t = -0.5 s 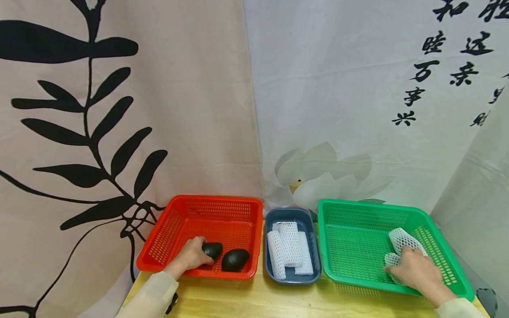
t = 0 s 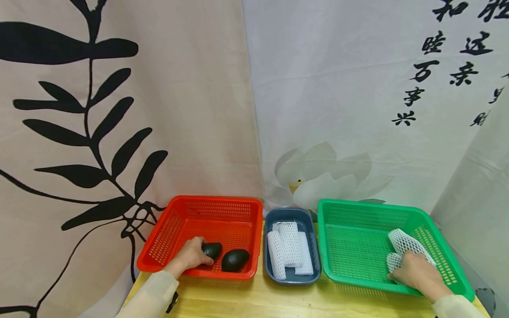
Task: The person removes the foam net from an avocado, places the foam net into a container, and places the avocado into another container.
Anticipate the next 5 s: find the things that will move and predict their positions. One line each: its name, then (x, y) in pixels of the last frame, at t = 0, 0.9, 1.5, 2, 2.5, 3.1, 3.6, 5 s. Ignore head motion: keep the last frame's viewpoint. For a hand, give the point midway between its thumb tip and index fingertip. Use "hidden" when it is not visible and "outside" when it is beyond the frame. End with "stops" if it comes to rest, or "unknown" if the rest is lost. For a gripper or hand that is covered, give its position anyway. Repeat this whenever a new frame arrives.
dark green avocado: (397, 264) (397, 263) (397, 258) (391, 250) (382, 247) (366, 254) (347, 270) (309, 310)
white foam net: (395, 263) (395, 263) (395, 257) (389, 249) (378, 246) (362, 252) (344, 268) (306, 308)
left hand: (206, 253) (205, 250) (204, 245) (206, 237) (209, 236) (214, 237) (224, 248) (261, 292)
right hand: (389, 272) (392, 272) (392, 258) (386, 249) (373, 247) (354, 252) (337, 269) (301, 309)

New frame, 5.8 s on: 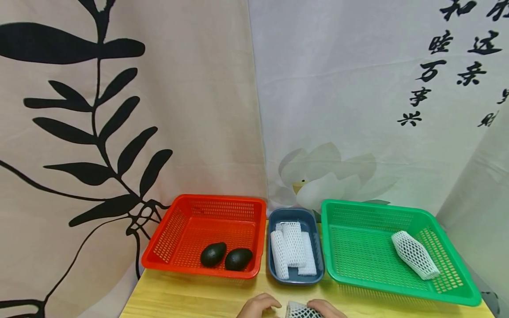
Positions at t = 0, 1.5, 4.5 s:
left hand: (275, 312) (293, 315) (300, 314)

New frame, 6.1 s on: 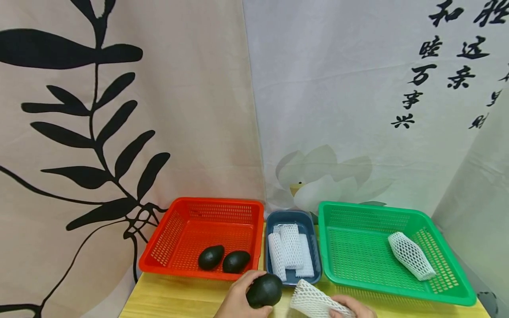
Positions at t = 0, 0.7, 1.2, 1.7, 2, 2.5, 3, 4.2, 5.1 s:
dark green avocado: (264, 291) (231, 258) (220, 246) (213, 241) (208, 241) (205, 240) (203, 240) (190, 239) (190, 248)
white foam net: (318, 302) (322, 269) (317, 249) (311, 238) (308, 236) (303, 241) (300, 247) (298, 252) (298, 254)
left hand: (265, 289) (232, 256) (221, 245) (212, 239) (209, 239) (206, 240) (204, 239) (190, 237) (189, 247)
right hand: (324, 304) (326, 272) (320, 255) (314, 241) (310, 239) (302, 247) (296, 256) (300, 248) (363, 238)

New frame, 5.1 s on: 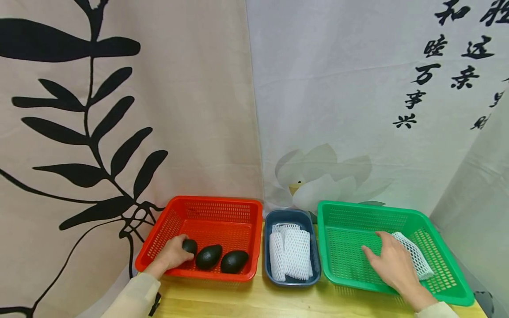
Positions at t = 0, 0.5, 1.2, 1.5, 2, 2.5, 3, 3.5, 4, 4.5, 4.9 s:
dark green avocado: (188, 247) (189, 249) (186, 253) (186, 253) (184, 255) (180, 260) stops
dark green avocado: (412, 253) (402, 247) (401, 250) (400, 250) (404, 246) (406, 242) (405, 244) (390, 250) (371, 264) (351, 283) (336, 299)
white foam net: (414, 254) (399, 244) (398, 248) (398, 248) (401, 244) (404, 241) (402, 243) (388, 248) (368, 262) (349, 282) (334, 298)
left hand: (186, 247) (186, 249) (183, 255) (184, 256) (182, 251) (179, 238) (181, 235) (187, 236) (200, 241) (213, 249) (223, 258)
right hand: (363, 238) (387, 240) (394, 251) (396, 254) (398, 246) (400, 241) (395, 241) (378, 247) (359, 261) (341, 280) (325, 297)

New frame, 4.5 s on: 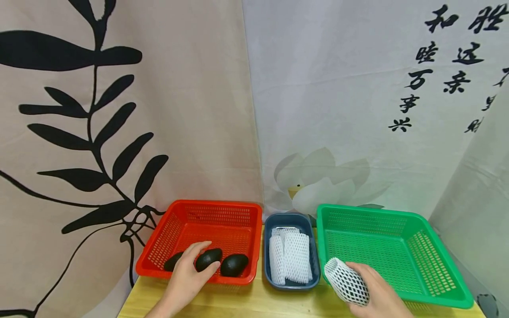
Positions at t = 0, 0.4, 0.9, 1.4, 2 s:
dark green avocado: (349, 284) (335, 300) (322, 310) (314, 316) hidden
white foam net: (347, 283) (332, 299) (319, 308) (311, 313) (303, 316)
left hand: (213, 251) (223, 260) (244, 281) (263, 302) (280, 316)
right hand: (340, 282) (324, 299) (314, 309) (306, 315) (302, 317)

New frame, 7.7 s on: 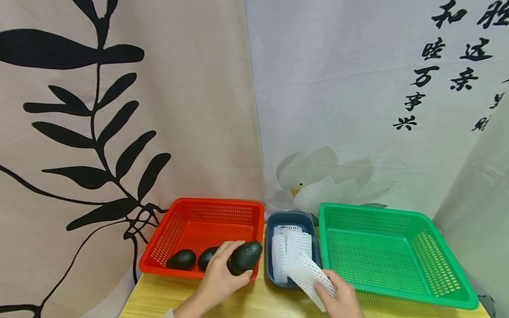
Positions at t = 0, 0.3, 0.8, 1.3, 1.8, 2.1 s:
dark green avocado: (245, 257) (240, 244) (235, 231) stops
white foam net: (309, 277) (304, 272) (299, 263) (295, 257) (292, 252) (291, 252)
left hand: (245, 257) (239, 244) (234, 231) stops
right hand: (311, 278) (306, 273) (299, 263) (294, 256) (291, 252) (293, 251)

